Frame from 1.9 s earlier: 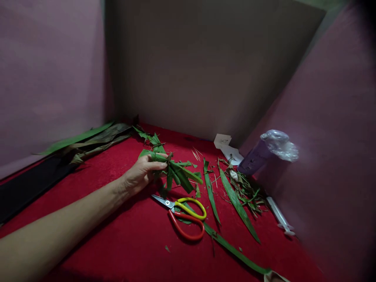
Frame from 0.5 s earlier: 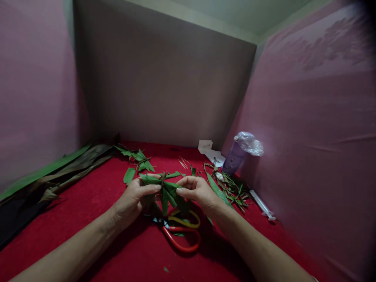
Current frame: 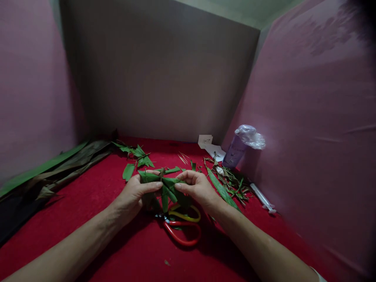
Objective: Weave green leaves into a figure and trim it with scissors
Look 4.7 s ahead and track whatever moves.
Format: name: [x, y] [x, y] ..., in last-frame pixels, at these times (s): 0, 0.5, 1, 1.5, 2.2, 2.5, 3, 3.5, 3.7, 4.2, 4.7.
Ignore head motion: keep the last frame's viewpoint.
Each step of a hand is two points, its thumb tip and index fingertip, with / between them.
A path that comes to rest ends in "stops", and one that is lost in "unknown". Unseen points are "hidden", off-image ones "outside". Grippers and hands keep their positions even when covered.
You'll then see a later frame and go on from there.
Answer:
woven green leaf figure: [166, 189] [153, 172] [165, 177] [164, 193] [163, 191] [164, 192] [164, 191] [164, 192] [164, 192] [146, 177] [137, 169]
red and yellow handled scissors: [176, 222] [176, 222] [176, 222] [176, 222] [176, 222] [176, 222] [176, 222] [176, 222] [176, 222] [175, 221] [197, 196]
left hand: [164, 183]/[160, 174] [151, 171]/[147, 164] [153, 171]/[152, 162] [160, 191]/[164, 175] [160, 189]/[155, 183] [163, 191]/[155, 185] [163, 190]/[154, 184] [165, 192]/[156, 186] [164, 190]/[155, 185] [147, 171]/[138, 168] [137, 164]/[129, 162]
right hand: [174, 185]/[177, 182] [176, 178]/[176, 180] [181, 176]/[181, 175] [171, 190]/[168, 187] [171, 190]/[168, 184] [171, 188]/[168, 186] [173, 185]/[172, 184] [169, 192]/[172, 191] [171, 188]/[172, 187] [185, 224]/[184, 216] [200, 208]/[188, 192]

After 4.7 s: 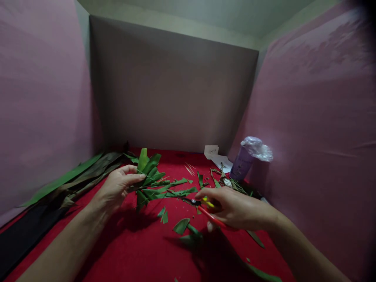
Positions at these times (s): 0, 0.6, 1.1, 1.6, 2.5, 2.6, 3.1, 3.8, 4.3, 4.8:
woven green leaf figure: [149, 181] [158, 190] [159, 192] [160, 194] stops
red and yellow handled scissors: [206, 209] [200, 214] stops
left hand: [149, 176]/[141, 174] [157, 187]/[149, 183] [157, 190]/[150, 183] [159, 192]/[151, 185] stops
right hand: [209, 222]/[196, 204] [196, 239]/[191, 213] [197, 237]/[192, 222] [197, 236]/[189, 217] [198, 231]/[191, 222] [198, 234]/[190, 217] [197, 241]/[190, 210] [198, 240]/[191, 213] [196, 231]/[189, 214] [196, 225]/[188, 215]

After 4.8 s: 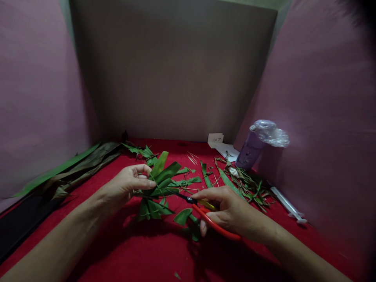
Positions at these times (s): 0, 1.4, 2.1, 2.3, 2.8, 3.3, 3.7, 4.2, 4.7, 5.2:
woven green leaf figure: [160, 186] [159, 186] [163, 190] [175, 196] [178, 202] [178, 201] [175, 197] [160, 184] [161, 184] [164, 187]
red and yellow handled scissors: [200, 208] [199, 211] [208, 195] [204, 200] [204, 201] [206, 201] [212, 189] [219, 188] [206, 202] [207, 204]
left hand: [157, 184]/[149, 175] [156, 185]/[149, 175] [161, 188]/[158, 180] [173, 193]/[168, 187] [175, 198]/[172, 189] [175, 199]/[169, 190] [172, 195]/[166, 188] [159, 181]/[154, 174] [160, 182]/[153, 174] [162, 186]/[155, 178]
right hand: [197, 219]/[188, 207] [197, 223]/[193, 221] [196, 199]/[200, 186] [194, 204]/[196, 189] [196, 206]/[198, 192] [197, 204]/[198, 188] [203, 189]/[207, 177] [207, 193]/[209, 179] [199, 218]/[196, 199] [200, 219]/[195, 203]

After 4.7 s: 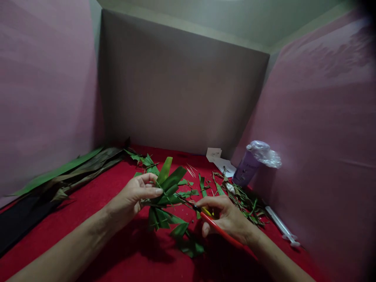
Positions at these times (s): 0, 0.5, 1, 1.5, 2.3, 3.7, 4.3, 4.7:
left hand: [163, 191]/[157, 183] [165, 195]/[159, 187] [166, 196]/[160, 189] stops
right hand: [198, 231]/[195, 212] [199, 233]/[194, 216] [201, 237]/[196, 219] [203, 241]/[197, 219] [203, 235]/[195, 214] [202, 238]/[195, 215] [202, 237]/[195, 215] [201, 235]/[194, 215]

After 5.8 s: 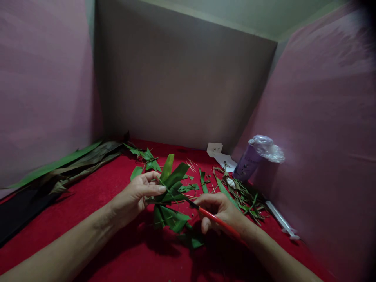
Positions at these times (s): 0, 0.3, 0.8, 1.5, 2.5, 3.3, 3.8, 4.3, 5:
woven green leaf figure: [168, 192] [168, 192] [167, 191] [166, 195] [168, 198] stops
left hand: [168, 188]/[164, 183] [167, 189]/[163, 183] [165, 189]/[160, 181] [165, 192]/[160, 184] [166, 196]/[161, 185] stops
right hand: [199, 227]/[194, 208] [200, 229]/[194, 208] [202, 233]/[198, 212] [206, 235]/[200, 215] [204, 235]/[200, 217] [203, 236]/[197, 218] [203, 236]/[197, 218] [203, 239]/[198, 218] [206, 237]/[199, 217]

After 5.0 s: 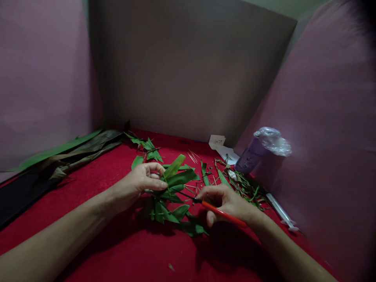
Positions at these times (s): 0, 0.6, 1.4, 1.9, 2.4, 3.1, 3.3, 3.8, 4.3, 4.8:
woven green leaf figure: [169, 188] [163, 180] [196, 204] [195, 182] [194, 172] [185, 172] [185, 172] [183, 176] [183, 177] [177, 168]
red and yellow handled scissors: [207, 205] [224, 180] [225, 190] [236, 179] [228, 178] [214, 184] [211, 183] [208, 188] [208, 188] [235, 177]
left hand: [168, 185]/[163, 175] [163, 178]/[159, 168] [198, 200]/[210, 175] [178, 173]/[176, 178] [186, 169]/[182, 162] [185, 170]/[182, 162] [185, 170]/[181, 162] [181, 164]/[179, 163] [182, 167]/[178, 160] [175, 166]/[167, 155]
right hand: [206, 225]/[200, 206] [219, 189]/[213, 180] [216, 207]/[214, 183] [220, 184]/[224, 169] [214, 178]/[219, 168] [201, 190]/[208, 176] [200, 192]/[206, 178] [198, 198]/[203, 182] [197, 198]/[202, 183] [221, 170]/[224, 167]

